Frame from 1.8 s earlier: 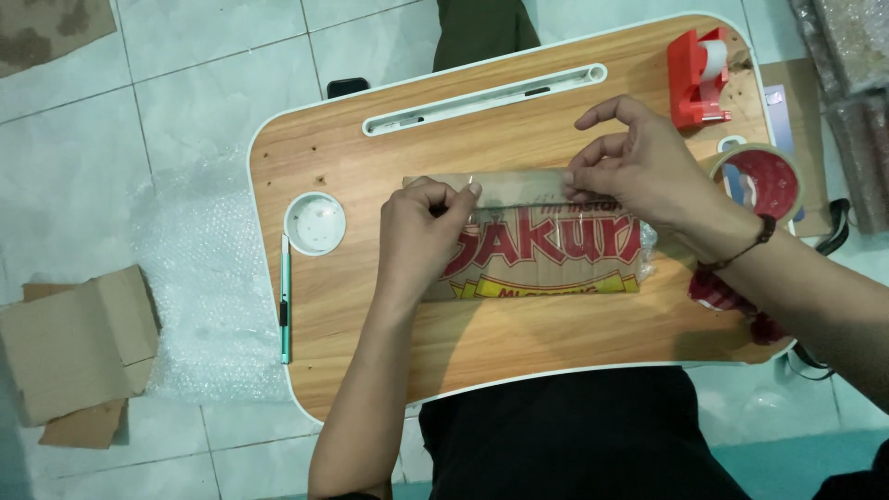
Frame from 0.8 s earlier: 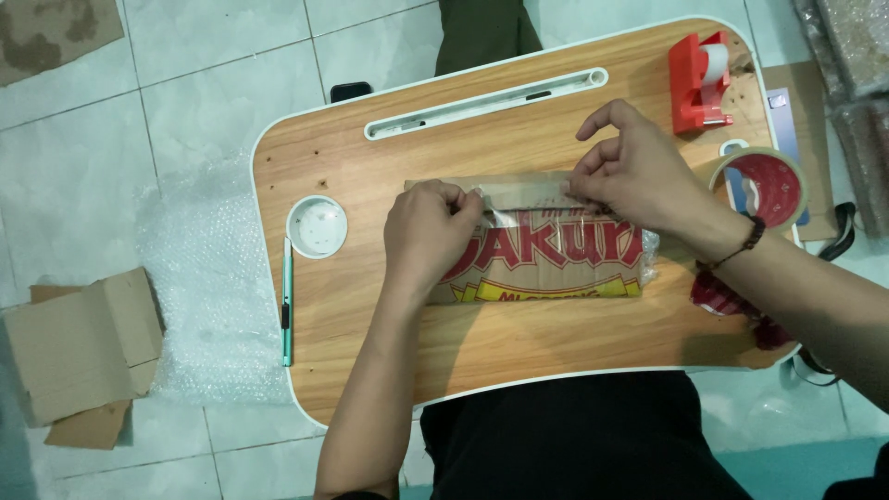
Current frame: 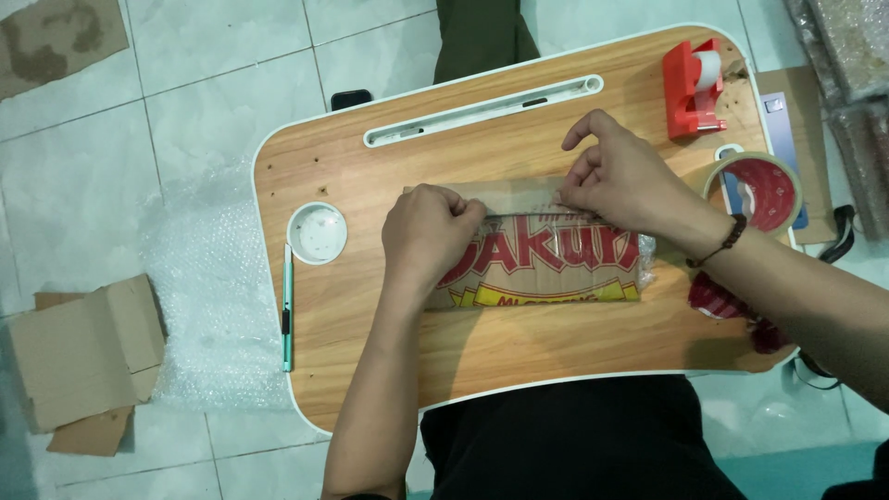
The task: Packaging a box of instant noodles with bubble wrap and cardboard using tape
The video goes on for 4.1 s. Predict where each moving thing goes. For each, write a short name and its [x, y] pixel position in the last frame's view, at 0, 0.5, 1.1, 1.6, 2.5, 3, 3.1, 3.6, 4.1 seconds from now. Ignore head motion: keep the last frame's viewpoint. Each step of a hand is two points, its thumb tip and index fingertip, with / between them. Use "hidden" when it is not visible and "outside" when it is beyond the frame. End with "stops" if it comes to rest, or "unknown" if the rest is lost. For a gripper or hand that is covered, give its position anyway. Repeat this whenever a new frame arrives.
strip of clear tape: [522, 201] [524, 201] [526, 202] [499, 206] [479, 207] [469, 208] [499, 202] [514, 202] [515, 202]
left hand: [471, 211]/[467, 240] [471, 213]/[466, 241] [472, 214]/[466, 240] [467, 210]/[464, 241] [445, 191]/[447, 247] [449, 263]/[437, 190] [452, 262]/[444, 197] [457, 253]/[452, 209] [457, 258]/[452, 211]
right hand: [568, 202]/[566, 150] [564, 201]/[561, 154] [589, 192]/[568, 153] [523, 267]/[517, 211] [508, 223]/[493, 213] [508, 232]/[496, 204] [545, 246]/[532, 191] [589, 228]/[576, 180] [588, 224]/[576, 191]

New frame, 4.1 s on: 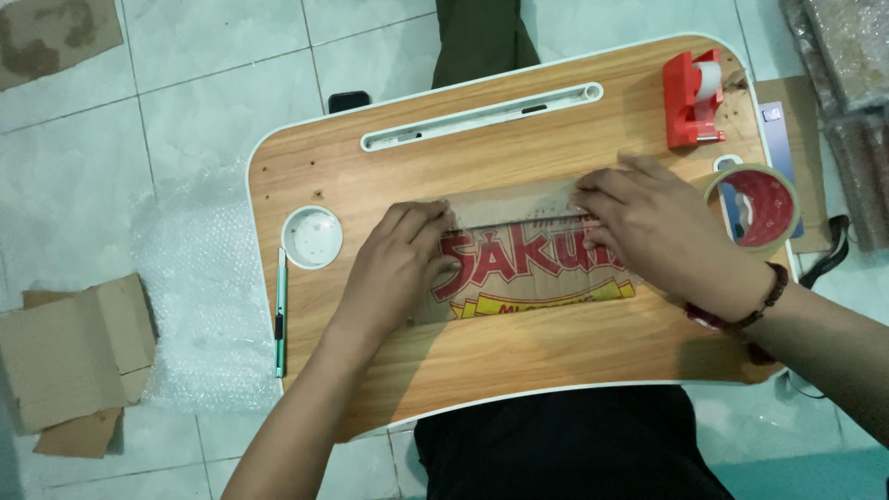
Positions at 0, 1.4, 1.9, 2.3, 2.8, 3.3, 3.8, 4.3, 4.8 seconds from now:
strip of clear tape: [513, 208] [512, 207] [512, 208] [512, 208] [511, 209] [513, 211] [512, 219] [513, 221] [515, 228]
left hand: [454, 264]/[450, 217] [472, 227]/[473, 209] [467, 228]/[480, 212] [473, 227]/[476, 210] [467, 234]/[469, 214] [470, 232]/[477, 219] [471, 244]/[481, 226] [461, 254]/[482, 228] [479, 281]/[486, 247]
right hand: [586, 232]/[574, 199] [578, 243]/[571, 202] [579, 255]/[556, 195] [574, 255]/[561, 197] [577, 252]/[559, 197] [576, 251]/[560, 204] [588, 243]/[557, 218] [599, 261]/[554, 224] [579, 316]/[558, 232]

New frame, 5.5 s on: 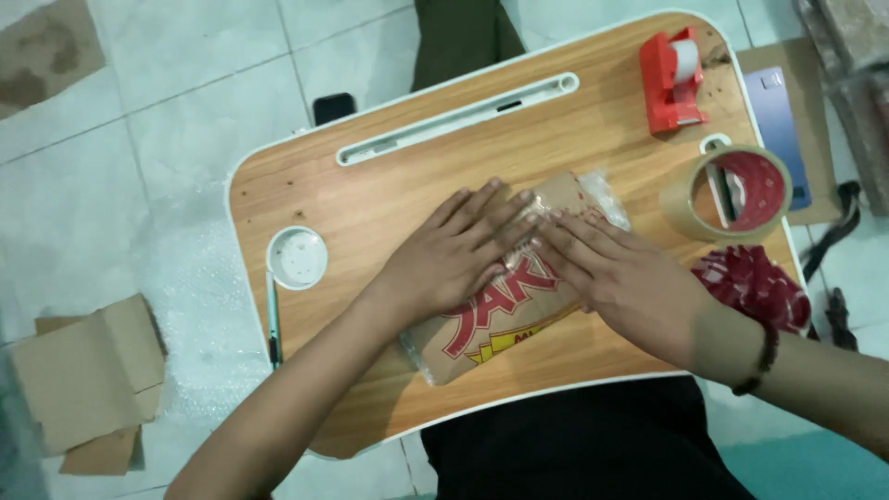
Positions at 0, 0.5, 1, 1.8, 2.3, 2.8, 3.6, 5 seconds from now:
cardboard-wrapped Sakura package: [503, 278] [518, 286] [522, 289] [512, 293] [495, 295] [495, 295] [498, 292] [517, 272]
left hand: [506, 267]/[532, 218] [525, 312]/[540, 234] [537, 340]/[571, 278] [516, 329]/[514, 266] [445, 357]/[440, 312] [461, 347]/[455, 331] [454, 338]/[446, 325] [525, 282]/[542, 229]
right hand: [588, 284]/[534, 246] [594, 274]/[554, 243] [605, 270]/[565, 238] [594, 274]/[564, 240] [592, 297]/[543, 254] [598, 302]/[539, 263] [600, 304]/[544, 263] [562, 318]/[551, 263]

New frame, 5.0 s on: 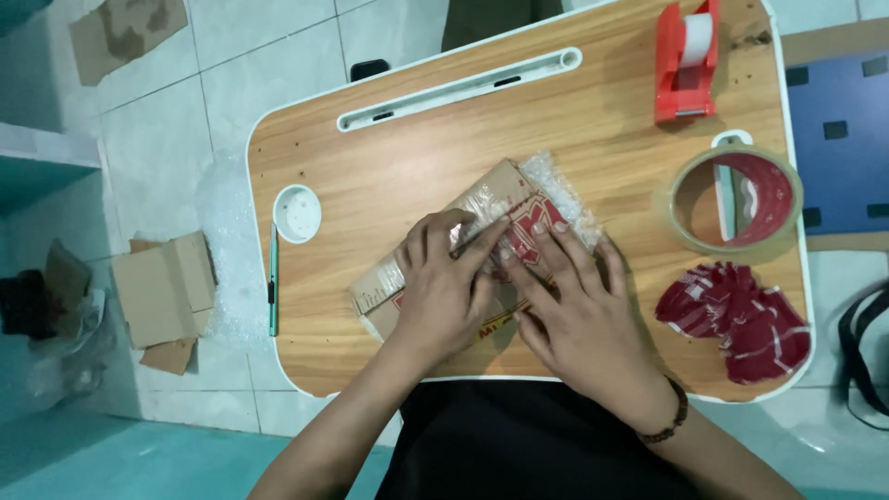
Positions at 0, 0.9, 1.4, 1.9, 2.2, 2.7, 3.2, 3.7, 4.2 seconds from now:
cardboard-wrapped Sakura package: [475, 261] [454, 266] [443, 265] [430, 251] [445, 254] [438, 252] [427, 246] [443, 240] [454, 213]
left hand: [484, 272]/[505, 221] [305, 320]/[327, 310] [367, 323]/[364, 338] [353, 261]/[317, 219] [370, 250]/[345, 208] [345, 215]/[343, 216] [316, 204]/[314, 190] [462, 295]/[384, 212] [429, 265]/[386, 226]
right hand: [515, 313]/[510, 256] [501, 310]/[504, 258] [507, 335]/[507, 245] [551, 322]/[544, 241] [561, 335]/[549, 254] [538, 304]/[520, 266] [550, 319]/[533, 256] [548, 310]/[542, 244] [548, 271]/[559, 221]

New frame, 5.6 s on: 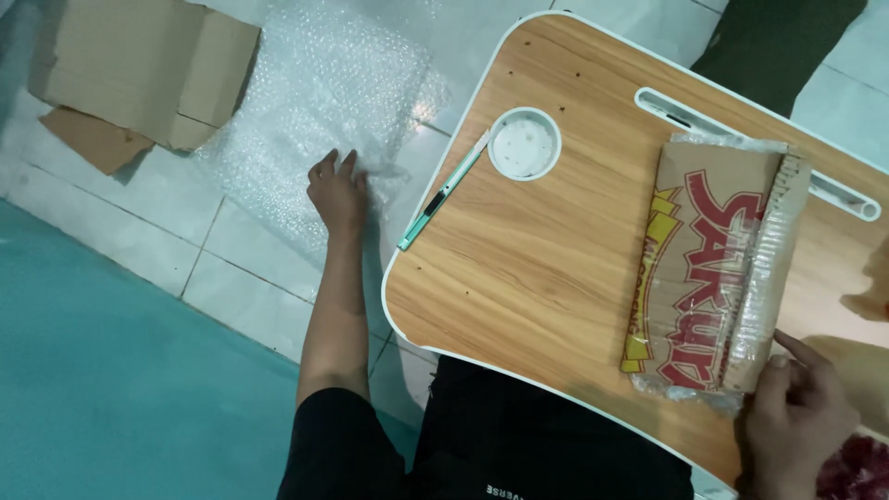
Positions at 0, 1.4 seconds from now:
clear plastic bag: [347, 146] [635, 191]
left hand: [360, 175]/[353, 152] [576, 324]/[639, 246]

